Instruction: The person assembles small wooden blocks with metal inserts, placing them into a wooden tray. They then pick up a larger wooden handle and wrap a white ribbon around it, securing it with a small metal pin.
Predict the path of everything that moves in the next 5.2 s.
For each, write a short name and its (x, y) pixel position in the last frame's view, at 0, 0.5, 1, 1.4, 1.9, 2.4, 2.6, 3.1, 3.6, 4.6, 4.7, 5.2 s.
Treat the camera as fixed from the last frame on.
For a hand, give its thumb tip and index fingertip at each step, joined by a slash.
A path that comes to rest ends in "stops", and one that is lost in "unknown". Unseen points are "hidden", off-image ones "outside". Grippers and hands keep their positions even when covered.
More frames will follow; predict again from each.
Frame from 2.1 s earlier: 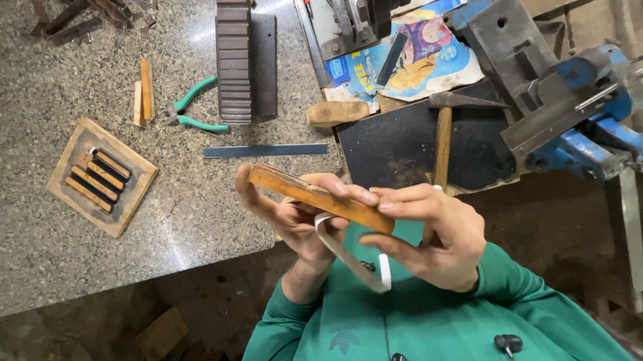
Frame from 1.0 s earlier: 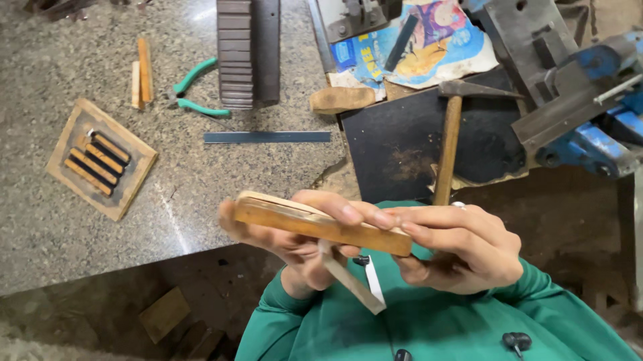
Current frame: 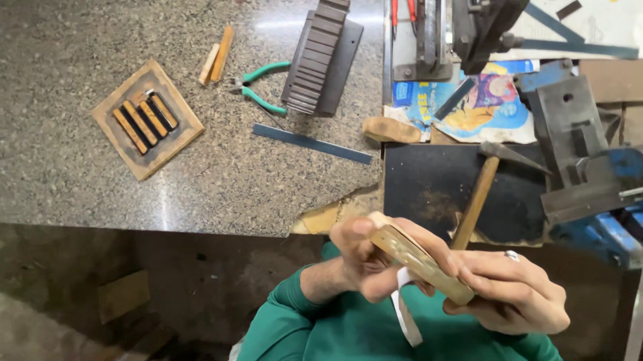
long wooden handle: (420, 261) (414, 255) (384, 253) (378, 253) (384, 235) (389, 233) (390, 230) (384, 221) (318, 191) (213, 191) (210, 194) (193, 202)
white ribbon: (404, 313) (394, 309) (370, 310) (360, 309) (353, 296) (359, 294) (361, 292) (357, 287) (311, 248) (251, 250) (249, 252) (226, 255)
left hand: (411, 262)/(393, 228) (411, 258)/(381, 227) (392, 267)/(365, 236) (380, 264)/(367, 243) (370, 251)/(366, 215) (377, 252)/(373, 224) (377, 251)/(371, 222) (376, 248)/(367, 212) (320, 214)/(288, 144) (208, 202)/(188, 174) (204, 205)/(182, 179) (183, 212)/(165, 191)
right hand: (438, 295)/(471, 265) (436, 295)/(460, 261) (373, 280)/(388, 231) (362, 258)/(371, 220) (374, 241)/(379, 202) (370, 233)/(376, 201) (369, 230)/(375, 198) (373, 227)/(377, 192) (388, 167)/(394, 133) (352, 125)/(356, 122) (329, 137)/(332, 132) (298, 153)/(298, 143)

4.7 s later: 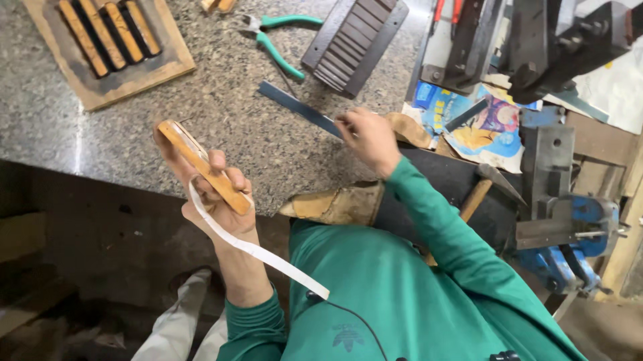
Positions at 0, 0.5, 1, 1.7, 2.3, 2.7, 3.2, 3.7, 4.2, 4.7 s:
long wooden handle: (204, 167) (170, 171) (173, 121) (197, 104) (191, 135) (196, 197) (170, 273) (189, 319) (225, 297) (194, 194)
white ribbon: (249, 249) (212, 247) (188, 206) (163, 80) (114, 73) (92, 146) (40, 273) (81, 334) (139, 286) (118, 129)
rounded wooden block: (407, 128) (407, 128) (407, 128) (407, 128) (407, 128) (384, 135) (401, 143) (423, 132) (440, 126) (466, 153)
left hand: (200, 182)/(160, 136) (160, 185)/(121, 145) (150, 134)/(139, 83) (194, 114)/(167, 59) (188, 151)/(151, 89) (200, 217)/(142, 159) (198, 294)/(95, 259) (217, 349)/(121, 324) (248, 324)/(164, 288) (209, 226)/(147, 167)
right hand: (338, 124)/(341, 119) (295, 131)/(298, 120) (350, 150)/(352, 144) (406, 99)/(409, 103) (403, 104)/(406, 104) (385, 128)/(399, 115) (396, 151)/(407, 124) (414, 139)/(429, 116) (440, 129)/(440, 113) (454, 156)/(479, 149)

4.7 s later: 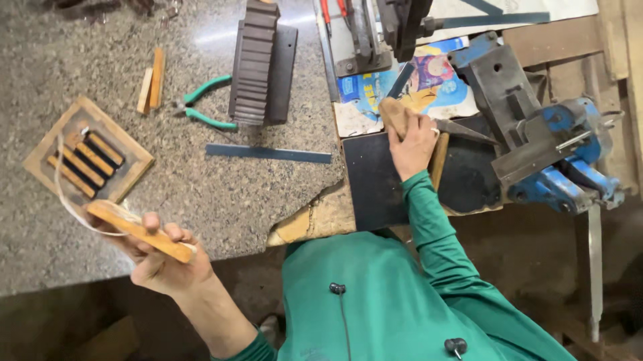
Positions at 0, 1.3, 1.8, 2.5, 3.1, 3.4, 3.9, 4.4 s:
long wooden handle: (141, 231) (148, 219) (152, 212) (172, 202) (195, 181) (214, 183) (225, 177) (193, 189)
white ribbon: (64, 201) (81, 181) (81, 169) (93, 155) (99, 150) (96, 144) (113, 142) (84, 158)
rounded wooden block: (395, 117) (385, 127) stops
thin metal pin: hidden hidden hidden hidden (344, 147) (350, 161) (340, 159) hidden
left hand: (156, 250)/(102, 222) (160, 235)/(110, 198) (156, 227)/(108, 195) (179, 216)/(122, 185) (200, 198)/(139, 158) (224, 204)/(151, 157) (243, 195)/(170, 162) (207, 200)/(135, 174)
right hand: (389, 124)/(406, 108) (332, 101)/(333, 85) (335, 104)/(331, 83) (332, 79)/(341, 78) (346, 160)/(348, 165) (330, 197)/(333, 191) (330, 186)/(327, 183) (337, 150)/(341, 149)

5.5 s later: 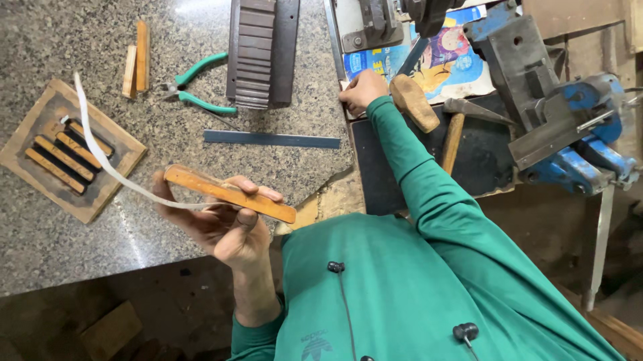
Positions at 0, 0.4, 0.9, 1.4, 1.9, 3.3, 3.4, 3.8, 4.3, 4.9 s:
long wooden handle: (230, 195) (249, 187) (274, 211) (284, 303) (276, 300) (275, 315) (276, 315) (275, 315) (276, 311) (279, 309)
white ribbon: (106, 165) (126, 155) (101, 192) outside (80, 354) outside outside outside outside outside
thin metal pin: hidden hidden (502, 285) (470, 356) (446, 356) (441, 360) (441, 360) (441, 360) (442, 357) (447, 355)
left hand: (249, 202)/(157, 184) (267, 200)/(182, 172) (302, 235)/(209, 203) (333, 295)/(322, 267) (327, 299)/(317, 273) (330, 325)/(320, 281) (332, 324)/(321, 282) (333, 319)/(322, 282) (331, 316)/(323, 278) (336, 309)/(322, 275)
right hand: (339, 94)/(347, 97) (360, 96)/(365, 80) (435, 260)/(436, 237) (406, 320)/(438, 306) (384, 314)/(425, 315) (381, 310)/(424, 320) (382, 312)/(425, 321) (383, 309)/(424, 320) (381, 304)/(426, 316) (383, 304)/(427, 312)

